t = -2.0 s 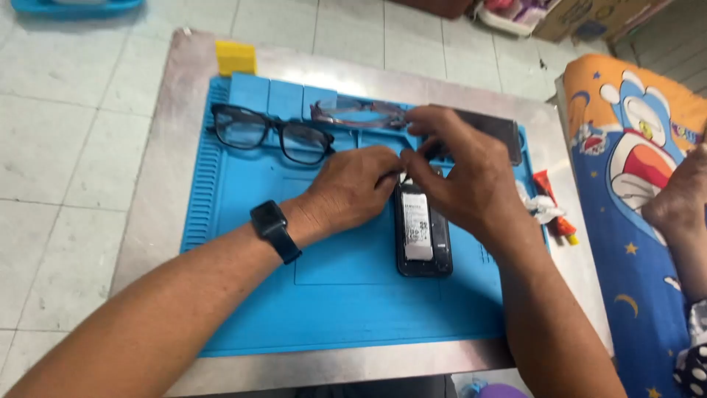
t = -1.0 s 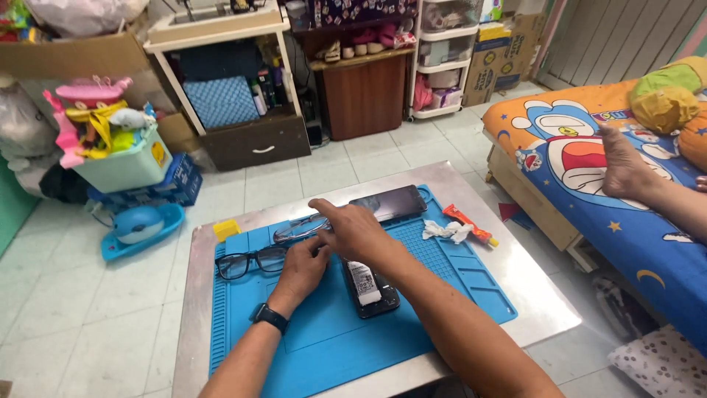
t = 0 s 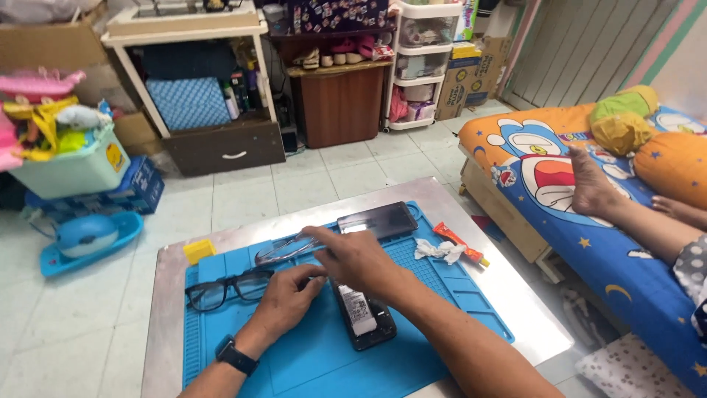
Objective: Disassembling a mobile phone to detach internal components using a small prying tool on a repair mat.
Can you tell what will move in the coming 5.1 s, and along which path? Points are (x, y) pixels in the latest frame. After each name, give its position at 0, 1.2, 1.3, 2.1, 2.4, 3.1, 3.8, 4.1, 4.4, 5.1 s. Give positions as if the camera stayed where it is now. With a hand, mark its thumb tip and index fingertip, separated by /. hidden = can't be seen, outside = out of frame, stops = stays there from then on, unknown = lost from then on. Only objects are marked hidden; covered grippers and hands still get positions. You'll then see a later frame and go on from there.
right hand: (319, 252)/(305, 230) (329, 254)/(304, 231) (332, 255)/(306, 234) (329, 255)/(306, 229) (330, 263)/(300, 231) (329, 254)/(317, 229) (330, 259)/(306, 241) (329, 252)/(309, 235) (330, 251)/(309, 229) (327, 241)/(324, 237)

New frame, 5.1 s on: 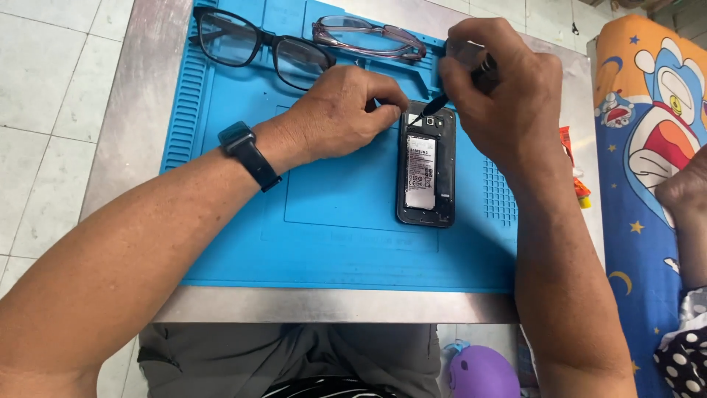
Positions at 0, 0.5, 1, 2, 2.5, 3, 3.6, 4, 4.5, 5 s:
right hand: (450, 58)/(454, 48) (435, 67)/(448, 42) (452, 59)/(452, 47) (439, 66)/(446, 39) (426, 82)/(454, 26) (445, 65)/(470, 77) (439, 91)/(452, 64) (433, 73)/(453, 79) (441, 80)/(453, 38) (449, 85)/(448, 24)

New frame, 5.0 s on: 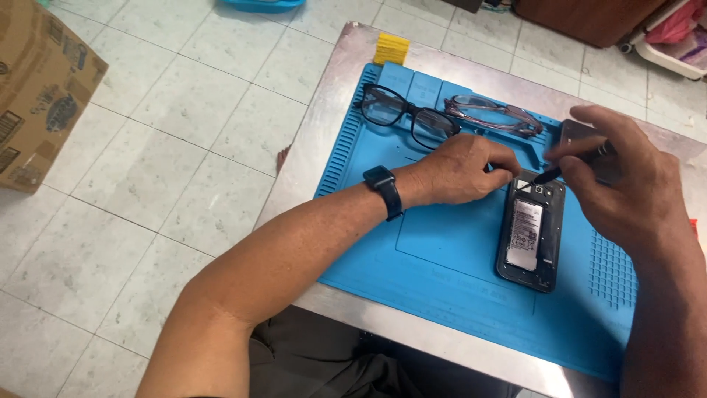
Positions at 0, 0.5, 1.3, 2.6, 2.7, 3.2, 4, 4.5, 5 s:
black precision screwdriver: (572, 165) (570, 170) (575, 179) (567, 174) (569, 170) (594, 205) (563, 262) stops
left hand: (510, 174)/(521, 180) (509, 175)/(519, 179) (508, 177)/(514, 178) (496, 170)/(514, 170) (497, 169)/(516, 170) (494, 177)/(510, 182) (497, 179)/(509, 185) stops
right hand: (566, 160)/(574, 112) (557, 160)/(571, 119) (561, 174)/(558, 120) (556, 161)/(588, 159) (549, 165)/(572, 168) (595, 182)/(602, 208) (553, 231)/(543, 234) (557, 245)/(538, 241) (548, 258)/(533, 236)

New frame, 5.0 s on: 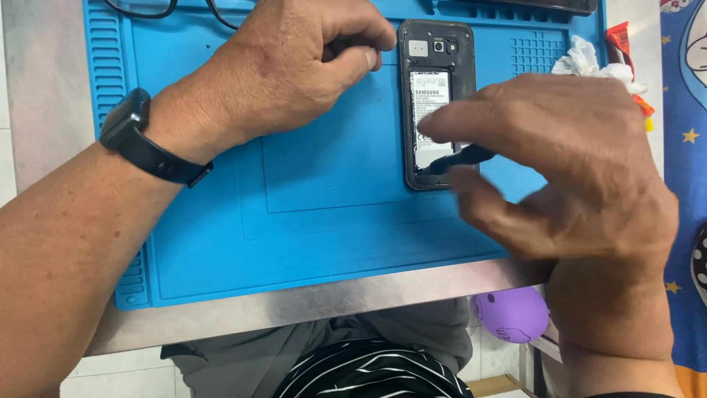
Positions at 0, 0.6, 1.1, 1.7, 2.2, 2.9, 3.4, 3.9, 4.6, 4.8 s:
black precision screwdriver: (477, 154) (489, 140) (484, 155) (490, 160) (485, 162) (478, 163) (485, 156) (491, 150) (481, 153) (501, 149)
left hand: (374, 51)/(394, 52) (372, 53)/(391, 51) (369, 52)/(391, 50) (368, 53)/(392, 55) (368, 54)/(390, 55) (367, 54)/(390, 51) (366, 57)/(393, 52) (366, 55)/(392, 52) (369, 63)/(393, 63) (368, 66)/(392, 69)
right hand: (461, 157)/(434, 133) (437, 124)/(450, 97) (445, 136)/(442, 125) (431, 142)/(447, 121) (426, 164)/(401, 164) (478, 134)/(432, 130) (441, 166)/(411, 179) (430, 122)/(456, 103) (450, 134)/(436, 121) (447, 118)/(458, 110)

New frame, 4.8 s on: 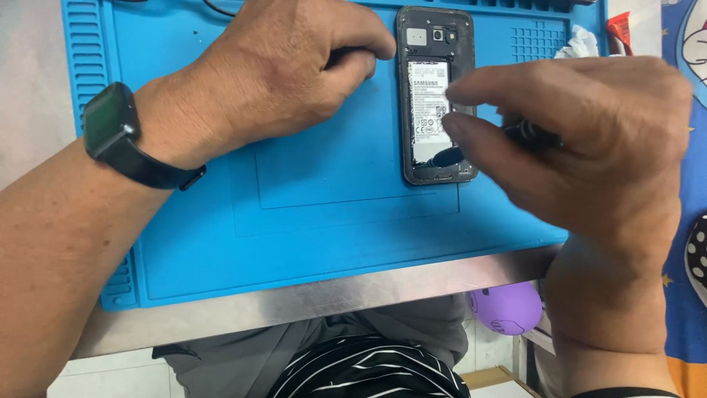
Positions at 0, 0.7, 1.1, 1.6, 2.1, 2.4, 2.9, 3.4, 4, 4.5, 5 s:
black precision screwdriver: (503, 139) (494, 149) (500, 142) (501, 144) (496, 140) (485, 152) (483, 148) (488, 150) (498, 137) stops
left hand: (364, 52)/(389, 56) (350, 30)/(382, 5) (353, 28)/(377, 11) (359, 36)/(376, 18) (358, 36)/(377, 12) (358, 36)/(376, 16) (355, 37)/(373, 21) (357, 38)/(375, 22) (357, 35)/(375, 18) (358, 38)/(375, 30) (361, 37)/(378, 28)
right hand: (447, 107)/(459, 99) (476, 134)/(434, 127) (440, 122)/(444, 96) (452, 109)/(451, 91) (437, 127)/(441, 90) (446, 132)/(424, 118) (431, 149)/(427, 100) (442, 137)/(434, 128) (426, 116)/(449, 82) (466, 128)/(448, 107) (434, 127)/(446, 96)

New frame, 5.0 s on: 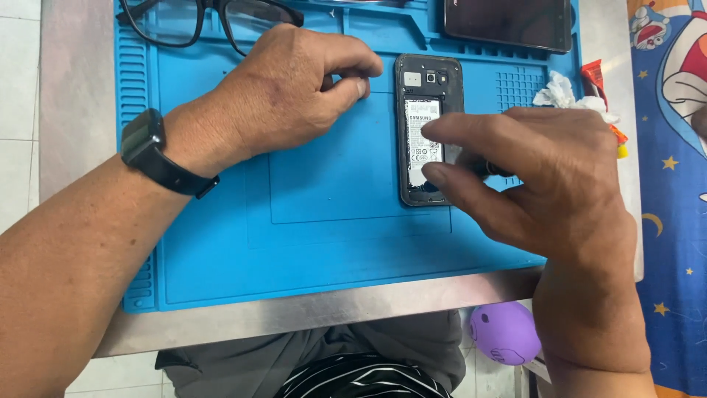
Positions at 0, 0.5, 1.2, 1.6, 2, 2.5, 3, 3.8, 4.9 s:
black precision screwdriver: (479, 168) (458, 182) (479, 169) (470, 150) (480, 186) (438, 143) (438, 146) hidden (444, 148)
left hand: (365, 82)/(379, 75) (362, 81)/(376, 71) (357, 58)/(376, 60) (363, 60)/(376, 52) (364, 174)/(367, 144) (353, 216)/(347, 187) (337, 210)/(343, 190) (334, 241)/(344, 218) (329, 241)/(345, 220)
right hand: (426, 157)/(436, 133) (443, 182)/(411, 158) (431, 168)/(428, 129) (445, 144)/(446, 83) (457, 173)/(458, 150) (439, 149)/(427, 118) (444, 128)/(439, 85) (420, 104)/(426, 81) (440, 125)/(432, 83)

